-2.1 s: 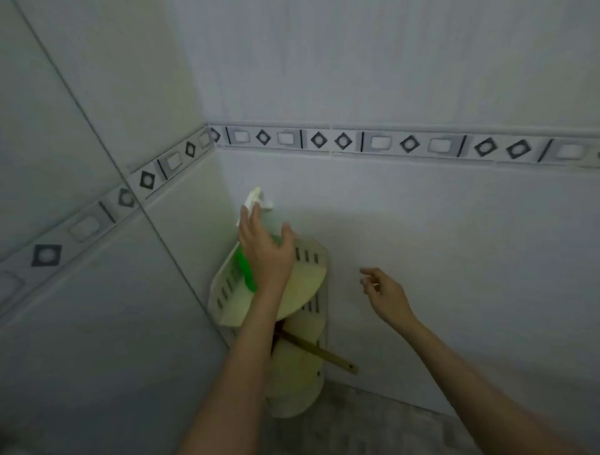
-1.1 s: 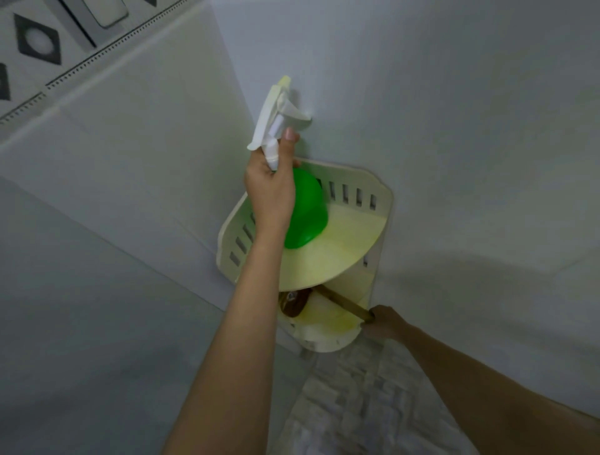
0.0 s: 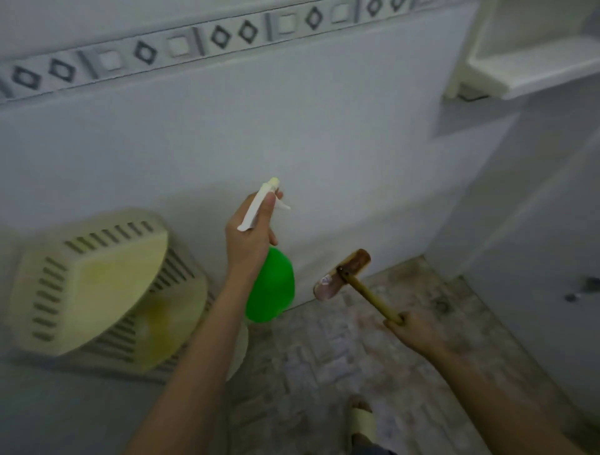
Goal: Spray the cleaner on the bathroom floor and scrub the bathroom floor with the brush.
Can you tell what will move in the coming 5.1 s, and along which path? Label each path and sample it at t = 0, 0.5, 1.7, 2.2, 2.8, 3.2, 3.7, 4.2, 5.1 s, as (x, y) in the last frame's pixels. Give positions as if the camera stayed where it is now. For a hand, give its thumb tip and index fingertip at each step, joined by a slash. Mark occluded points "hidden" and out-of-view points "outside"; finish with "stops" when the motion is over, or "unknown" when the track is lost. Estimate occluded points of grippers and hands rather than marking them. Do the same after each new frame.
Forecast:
green spray bottle: (270, 270) (449, 287) (426, 367) (422, 371) (428, 375) (448, 375) (445, 376) (428, 381) (443, 388)
wooden scrub brush with handle: (356, 284) (544, 316) (520, 403) (517, 410) stops
left hand: (266, 196)/(276, 193) (478, 242)/(481, 241) (476, 380)/(464, 380) (473, 381)/(456, 379) (477, 379)/(459, 380) (480, 366)/(472, 373) (478, 367)/(471, 377) (479, 383)/(462, 387) (490, 385)/(477, 391)
right hand: (385, 322)/(394, 332) (534, 368)/(542, 384) (512, 417)/(504, 420) (514, 426)/(521, 423) (513, 426)/(521, 423) (512, 426)/(524, 424) stops

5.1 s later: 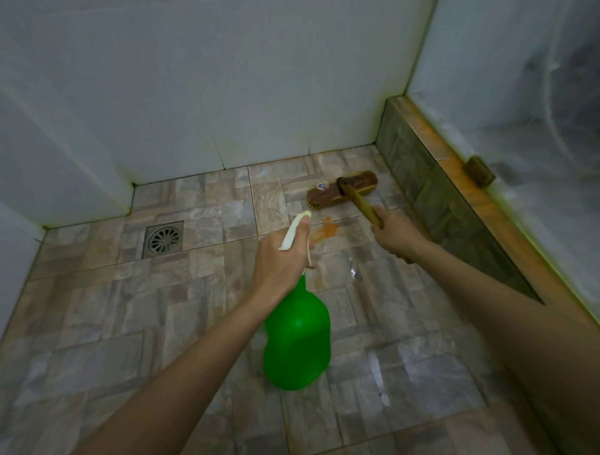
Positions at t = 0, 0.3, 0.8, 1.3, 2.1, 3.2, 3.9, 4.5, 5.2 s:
green spray bottle: (297, 319) (292, 290) (287, 292) (283, 308) (303, 322) (236, 437) (244, 421) (226, 327) (223, 266)
wooden scrub brush with handle: (355, 198) (355, 198) (354, 197) (355, 197) (357, 200) (339, 227) (328, 222) (304, 222) (306, 170)
left hand: (305, 216)/(314, 250) (281, 198)/(300, 228) (278, 193)/(297, 226) (287, 196)/(299, 237) (314, 222)/(315, 253) (282, 302)/(276, 347) (257, 289)/(265, 330) (220, 219)/(228, 260) (211, 184)/(230, 182)
right hand: (374, 223)/(372, 204) (373, 223)/(373, 204) (374, 223)/(373, 204) (373, 223)/(373, 205) (373, 223)/(373, 203) (368, 235)/(347, 223) (356, 238)/(328, 217) (331, 229)/(301, 207) (326, 198)/(315, 174)

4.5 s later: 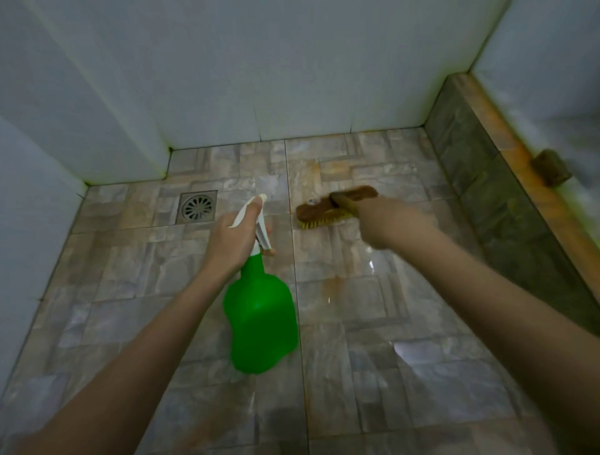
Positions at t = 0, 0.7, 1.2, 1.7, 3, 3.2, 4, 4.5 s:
green spray bottle: (259, 302) (263, 242) (264, 234) (262, 232) (255, 248) (258, 246) (280, 239) (284, 243)
wooden scrub brush with handle: (345, 205) (349, 149) (384, 139) (371, 141) (330, 188) (331, 139) (382, 148) (406, 143)
left hand: (262, 193)/(264, 235) (258, 154)/(277, 154) (251, 146)/(269, 146) (246, 147)/(263, 145) (246, 164)/(262, 164) (246, 160)/(262, 159) (272, 153)/(289, 156) (276, 154)/(292, 158)
right hand: (374, 215)/(343, 188) (368, 181)/(358, 154) (399, 172)/(399, 149) (371, 181)/(376, 156) (358, 211)/(332, 174) (351, 154)/(325, 129) (406, 171)/(377, 136) (427, 164)/(399, 135)

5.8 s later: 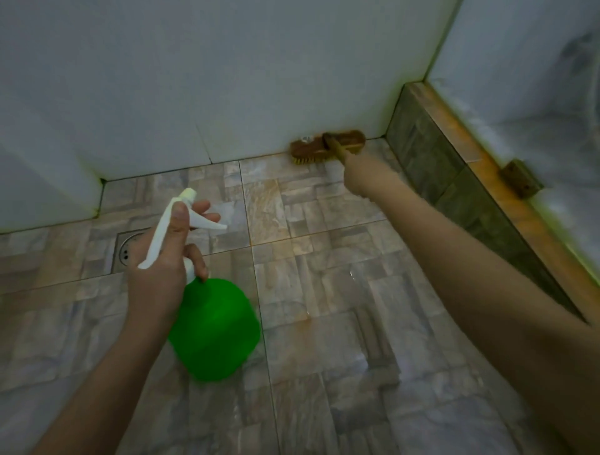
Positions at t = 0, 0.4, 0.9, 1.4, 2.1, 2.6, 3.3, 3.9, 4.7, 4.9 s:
green spray bottle: (210, 310) (194, 314) (172, 326) (112, 354) outside outside outside outside outside outside
wooden scrub brush with handle: (336, 149) (282, 174) (251, 166) (223, 195) (168, 209) (147, 189) (66, 253) outside outside outside
left hand: (177, 199)/(209, 197) (157, 203)/(188, 201) (123, 217)/(154, 206) (62, 239)/(99, 233) outside outside outside outside outside outside
right hand: (353, 173)/(331, 138) (315, 199)/(276, 164) (279, 186)/(247, 158) (248, 214)/(235, 193) (182, 242)/(181, 229) (168, 218)/(163, 198) (92, 288)/(80, 258) (2, 326)/outside (45, 261)/(12, 251) (60, 291)/(27, 286)

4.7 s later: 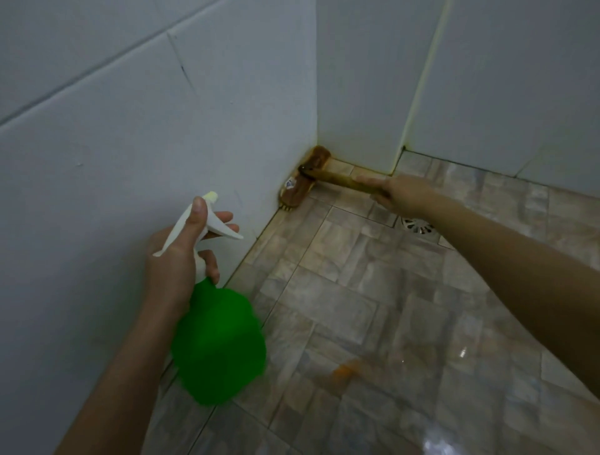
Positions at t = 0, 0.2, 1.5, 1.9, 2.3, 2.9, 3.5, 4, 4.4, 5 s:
green spray bottle: (216, 324) (228, 327) outside outside outside outside outside (230, 342) (274, 340) (361, 290)
wooden scrub brush with handle: (321, 176) (309, 205) (267, 282) (209, 373) outside (255, 304) (305, 220) (302, 213) (380, 200) (451, 162)
left hand: (195, 195)/(227, 202) (209, 203)/(239, 207) (25, 371)/(103, 367) outside outside outside (131, 300)/(179, 303) (208, 220)/(239, 225) (253, 214)/(281, 227) (359, 172)/(380, 180)
right hand: (374, 193)/(357, 174) (370, 221)/(352, 204) (317, 325)/(299, 291) (275, 433)/(267, 412) outside (306, 353)/(288, 313) (352, 255)/(333, 229) (357, 240)/(337, 215) (414, 247)/(404, 216) (426, 203)/(441, 173)

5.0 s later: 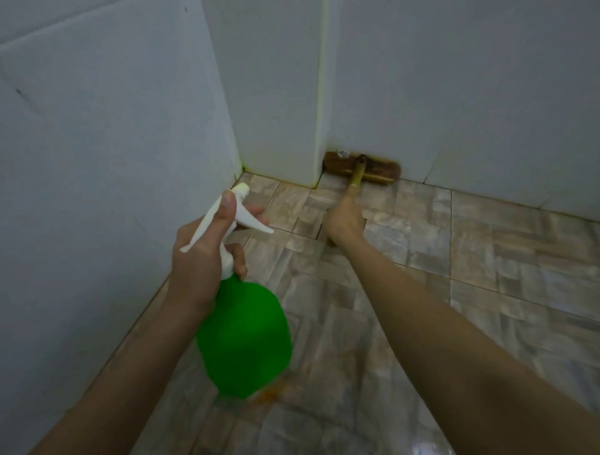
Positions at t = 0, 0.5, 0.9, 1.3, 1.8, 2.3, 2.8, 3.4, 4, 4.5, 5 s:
green spray bottle: (241, 314) (242, 318) (309, 312) (421, 288) (498, 311) (543, 316) (557, 323) (570, 357) outside outside outside
wooden scrub brush with handle: (359, 174) (362, 181) (435, 191) (527, 216) outside (582, 228) outside outside outside outside outside
left hand: (228, 192)/(256, 198) (231, 200)/(256, 205) (320, 185)/(341, 196) (462, 150)/(489, 172) (534, 186)/(557, 204) (585, 195)/outside (588, 198)/outside outside outside outside outside
right hand: (342, 213)/(354, 184) (361, 227)/(368, 193) (432, 237)/(436, 206) (510, 260)/(512, 243) (587, 282)/(589, 264) (588, 282)/(593, 247) outside outside outside outside outside

